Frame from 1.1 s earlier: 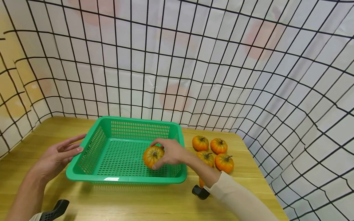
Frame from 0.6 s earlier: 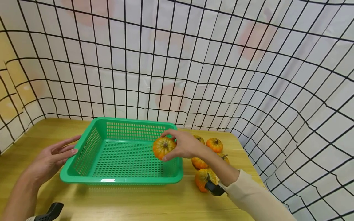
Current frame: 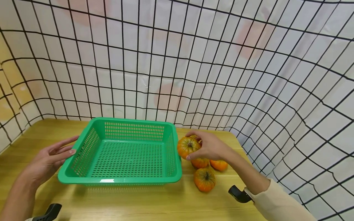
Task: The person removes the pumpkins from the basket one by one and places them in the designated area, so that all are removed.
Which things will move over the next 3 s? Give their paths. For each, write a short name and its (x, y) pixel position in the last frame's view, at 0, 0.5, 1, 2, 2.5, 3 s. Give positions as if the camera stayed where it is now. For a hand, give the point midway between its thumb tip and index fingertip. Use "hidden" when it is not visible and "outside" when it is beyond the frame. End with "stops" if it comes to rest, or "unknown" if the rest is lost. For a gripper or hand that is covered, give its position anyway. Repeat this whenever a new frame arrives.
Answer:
small orange pumpkin: (188, 147) (210, 157) (228, 167) (225, 180) stops
right hand: (188, 147) (210, 156) (228, 166) (227, 179) stops

